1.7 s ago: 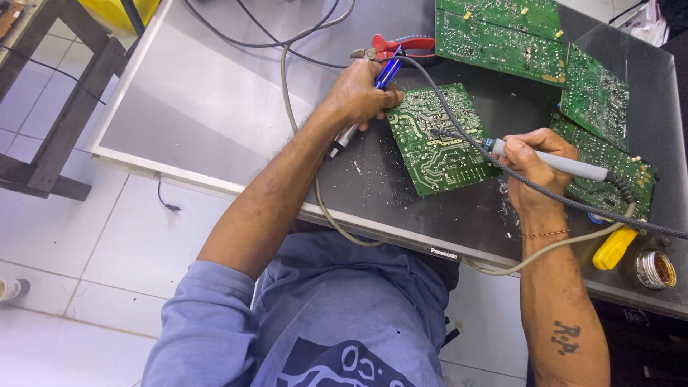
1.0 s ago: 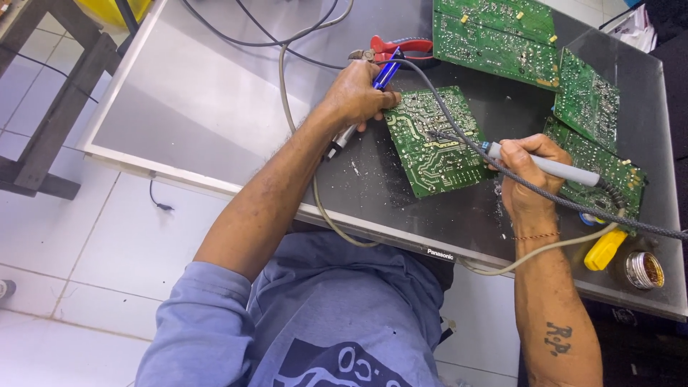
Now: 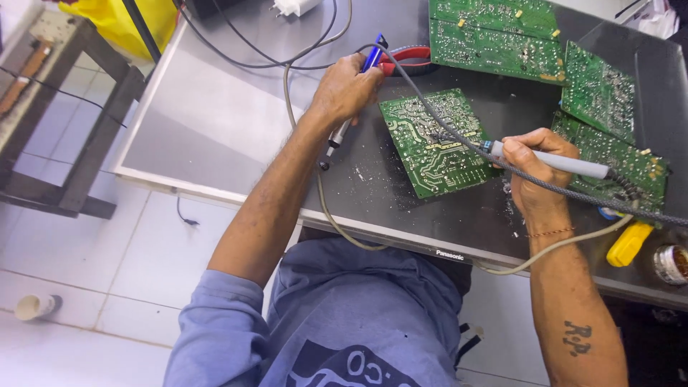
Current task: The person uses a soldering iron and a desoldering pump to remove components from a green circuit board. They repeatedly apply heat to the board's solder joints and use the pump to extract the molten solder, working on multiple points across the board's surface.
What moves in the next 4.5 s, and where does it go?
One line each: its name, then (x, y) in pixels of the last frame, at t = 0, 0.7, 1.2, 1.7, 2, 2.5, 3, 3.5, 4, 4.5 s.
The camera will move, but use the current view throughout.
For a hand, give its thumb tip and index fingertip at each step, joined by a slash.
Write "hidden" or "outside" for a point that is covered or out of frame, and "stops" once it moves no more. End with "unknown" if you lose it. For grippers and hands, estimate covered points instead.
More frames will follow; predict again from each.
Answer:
blue and silver desoldering pump: (355, 99) (432, 76) (428, 66) (422, 62) (406, 69) stops
left hand: (380, 67)/(387, 74) (449, 6)/(454, 79) outside/(455, 32) (436, 20)/(437, 7) (415, 27)/(404, 5) (422, 43)/(401, 28) (420, 42)/(401, 25) (422, 44)/(401, 25) stops

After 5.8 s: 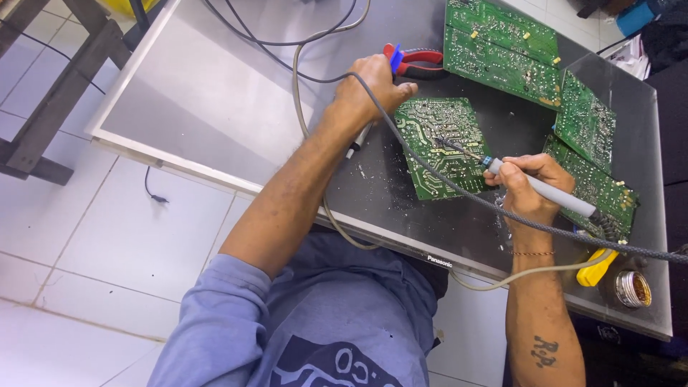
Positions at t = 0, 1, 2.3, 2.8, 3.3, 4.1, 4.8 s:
blue and silver desoldering pump: (373, 104) (379, 107) (379, 104) (378, 107) (377, 107) (375, 98) (440, 62)
left hand: (417, 85)/(387, 90) (398, 102)/(396, 85) (405, 103)/(399, 94) (401, 104)/(397, 90) (400, 104)/(395, 89) (420, 84)/(402, 83) (469, 41)/(453, 35)

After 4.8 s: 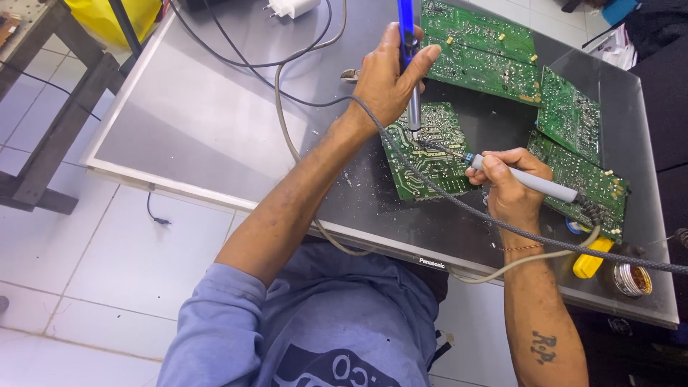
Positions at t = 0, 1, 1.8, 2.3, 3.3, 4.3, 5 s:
blue and silver desoldering pump: (411, 70) (391, 63) (361, 110) (360, 108) (360, 106) (395, 62) (403, 58)
left hand: (434, 49)/(421, 44) (399, 25)/(395, 26) (387, 104)/(371, 100) (393, 99)/(373, 100) (389, 100)/(370, 101) outside/(422, 36) (414, 3)/(412, 6)

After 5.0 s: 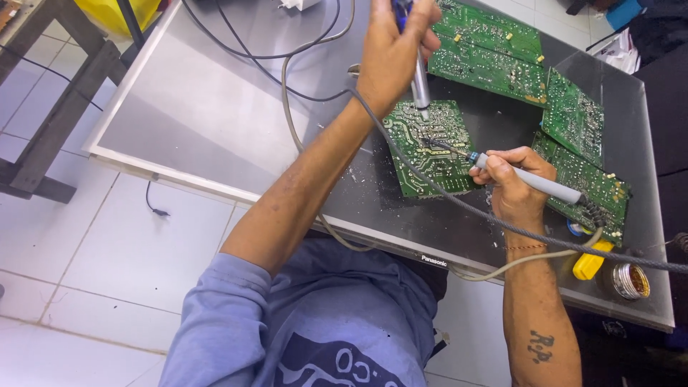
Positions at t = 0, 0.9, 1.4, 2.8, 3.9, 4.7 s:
blue and silver desoldering pump: (413, 54) (419, 67) (417, 70) (375, 96) (371, 102) (377, 140)
left hand: outside/(423, 2) (440, 48)/(426, 31) (431, 45)/(420, 37) (400, 97)/(379, 101) (405, 100)/(394, 92) (408, 130)/(393, 121)

